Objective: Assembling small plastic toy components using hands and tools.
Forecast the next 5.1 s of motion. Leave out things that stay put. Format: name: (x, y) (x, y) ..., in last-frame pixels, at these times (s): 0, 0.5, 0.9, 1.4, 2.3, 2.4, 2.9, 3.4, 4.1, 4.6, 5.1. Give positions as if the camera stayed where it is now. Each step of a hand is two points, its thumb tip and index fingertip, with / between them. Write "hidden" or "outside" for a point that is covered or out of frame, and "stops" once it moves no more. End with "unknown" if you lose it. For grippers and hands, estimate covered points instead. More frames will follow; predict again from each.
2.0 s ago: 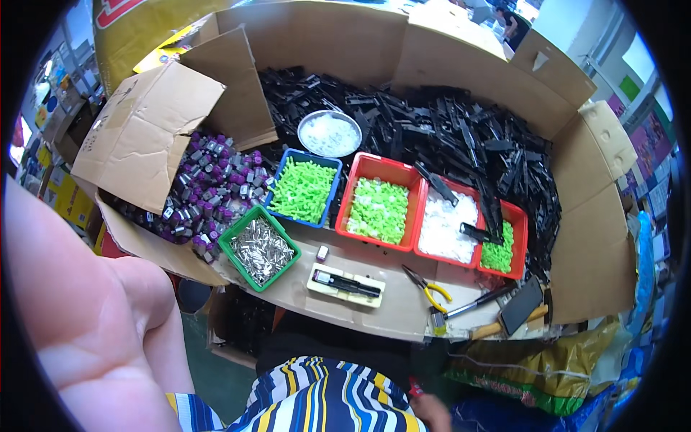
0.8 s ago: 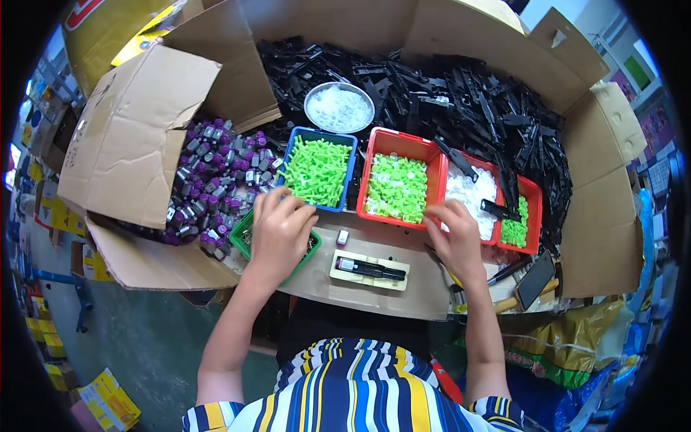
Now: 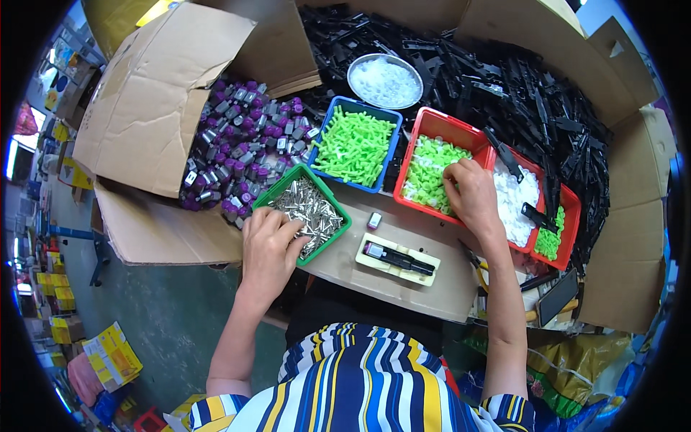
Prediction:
small green plastic gear piece: hidden (461, 192) (433, 207) (396, 222) (396, 231) (396, 231) (394, 240) (392, 255) (394, 256) (385, 253) (386, 253)
left hand: (304, 240)/(300, 228) (302, 220)/(300, 217) (305, 214)/(304, 212) (381, 242)/(377, 226) (383, 246)/(373, 228) (383, 245)/(373, 228) (386, 245)/(377, 228) (387, 266)/(390, 243) (377, 267)/(377, 241) (375, 279)/(382, 266) (378, 278)/(384, 262)
right hand: (449, 179)/(450, 177) (453, 186)/(456, 182) (433, 209)/(435, 206) (402, 229)/(405, 221) (401, 238)/(405, 232) (401, 236)/(405, 230) (400, 244)/(405, 238) (396, 259)/(402, 251) (401, 263)/(404, 257) (395, 261)/(398, 254) (397, 258)/(398, 253)

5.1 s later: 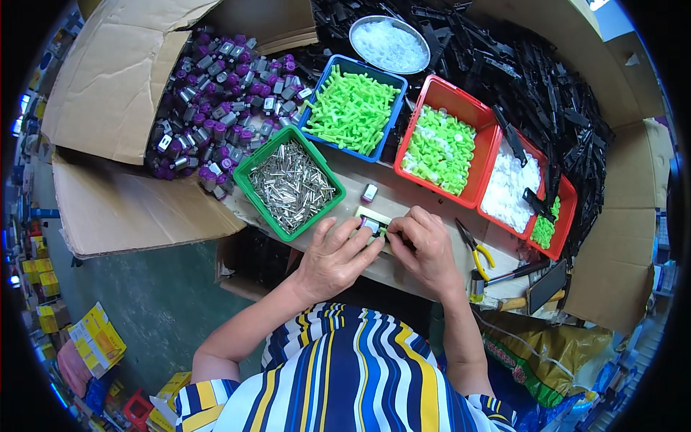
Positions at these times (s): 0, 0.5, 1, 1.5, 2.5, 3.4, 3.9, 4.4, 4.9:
thin metal pin: hidden hidden hidden hidden (384, 233) (388, 231) (392, 248) hidden hidden
small white plastic gear: hidden hidden hidden hidden (392, 229) (390, 233) (392, 246) hidden hidden
left hand: (370, 257)/(378, 241) (369, 255)/(378, 240) (367, 259)/(376, 242) (285, 193)/(281, 173) (373, 239)/(375, 234) (380, 239)/(380, 235) (386, 261)/(394, 228) (370, 251)/(374, 229) (371, 252)/(378, 238)
right hand: (391, 237)/(394, 232) (391, 238)/(396, 232) (449, 236)/(452, 231) (505, 212)/(511, 206) (392, 232)/(396, 226) (397, 237)/(403, 233) (399, 253)/(402, 249) (397, 242)/(399, 237) (397, 241)/(397, 237)

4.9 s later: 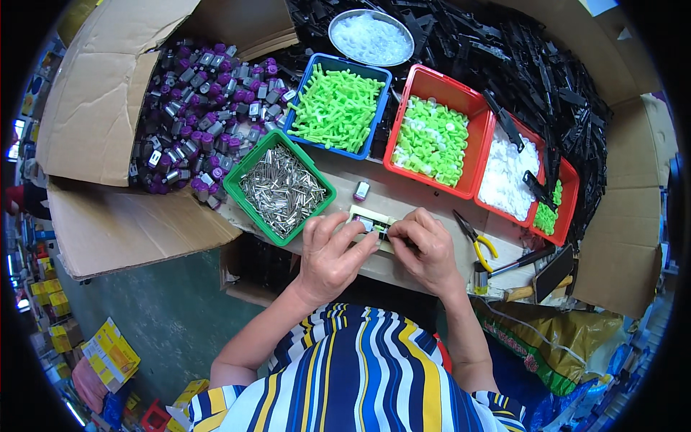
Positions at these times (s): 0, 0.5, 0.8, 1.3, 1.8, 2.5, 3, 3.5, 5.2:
left hand: (369, 250)/(374, 236) (366, 255)/(380, 241) (366, 258)/(380, 242) (367, 256)/(380, 241) (369, 257)/(378, 243) (369, 261)/(377, 242) (363, 259)/(379, 246) (351, 258)/(366, 250) (365, 267)/(378, 261)
right hand: (395, 238)/(394, 233) (395, 238)/(396, 232) (396, 239)/(397, 233) (394, 241)/(395, 235) (394, 241)/(396, 235) (394, 241)/(395, 235) (460, 251)/(465, 238) (527, 271)/(565, 284) (578, 285)/(585, 279)

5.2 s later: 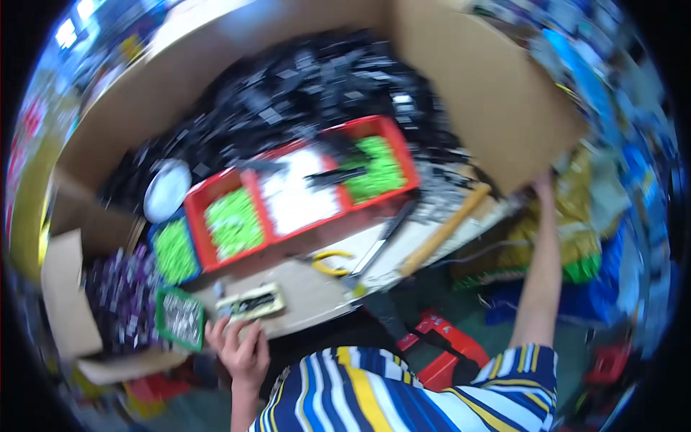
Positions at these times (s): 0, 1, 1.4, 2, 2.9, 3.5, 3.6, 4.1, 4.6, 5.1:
left hand: (258, 339)/(257, 331) (263, 330)/(250, 318) (265, 331)/(253, 320) (263, 334)/(254, 324) (261, 336)/(254, 325) (261, 337)/(255, 325) (261, 337)/(256, 325) (261, 334)/(255, 323) (261, 332)/(252, 319) (259, 335)/(248, 323)
right hand: (523, 159)/(523, 148) (271, 315)/(252, 302) (260, 314)/(251, 306) (261, 313)/(255, 309) (259, 311)/(254, 307) (261, 310)/(255, 307) (261, 309)/(255, 306) (260, 310)/(253, 306) (265, 308)/(256, 304) (255, 311)/(247, 305)

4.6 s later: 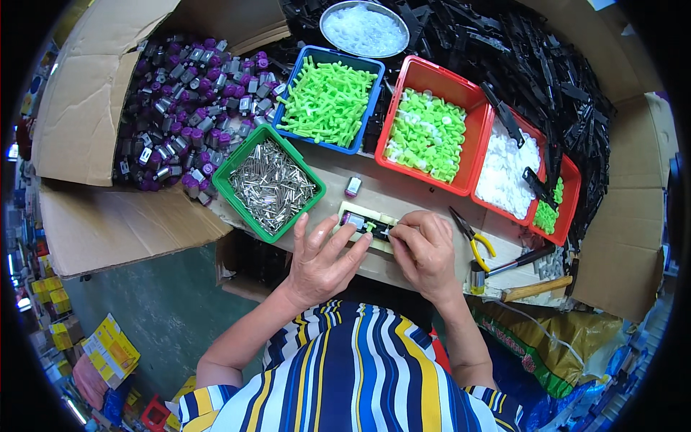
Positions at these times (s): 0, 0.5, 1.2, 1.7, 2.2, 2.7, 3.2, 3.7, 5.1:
small white plastic gear: hidden hidden hidden hidden (385, 232) (383, 231) (383, 231) hidden (375, 255)
left hand: (357, 254)/(367, 239) (350, 255)/(360, 239) (346, 251)/(359, 236) (345, 250)/(365, 235) (347, 249)/(365, 232) (349, 250)/(365, 230) (346, 248)/(367, 231) (344, 248)/(365, 231) (374, 270)/(381, 242)

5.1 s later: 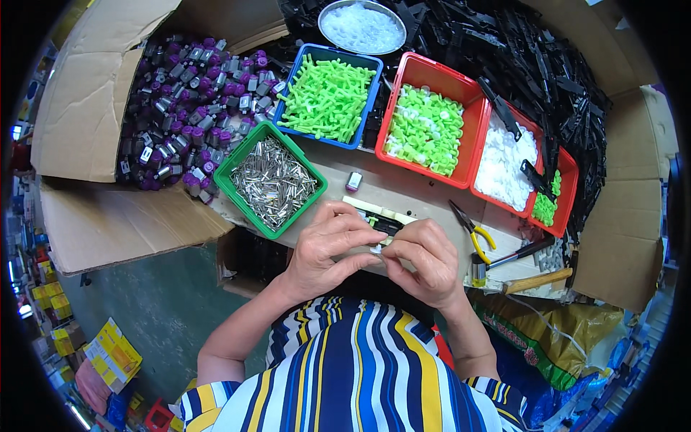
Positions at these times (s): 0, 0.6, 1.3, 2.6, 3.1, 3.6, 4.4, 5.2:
thin metal pin: (381, 245) (386, 254) (389, 258) (403, 244) (402, 254) (377, 246) (357, 229) hidden
small white plastic gear: (377, 248) (382, 259) (384, 261) (404, 240) (442, 223) (461, 172) hidden hidden
left hand: (376, 264)/(382, 235) (383, 273)/(387, 243) (387, 274)/(391, 246) (396, 249)/(398, 245) (395, 261)/(396, 257) (370, 253)/(371, 251) (352, 237)/(351, 234) unknown
right hand: (387, 256)/(389, 250) (390, 266)/(393, 255) (392, 268)/(396, 259) (412, 248)/(418, 245) (448, 231)/(455, 228) (464, 181)/(470, 179) (520, 197)/(524, 195) (496, 178)/(497, 171)

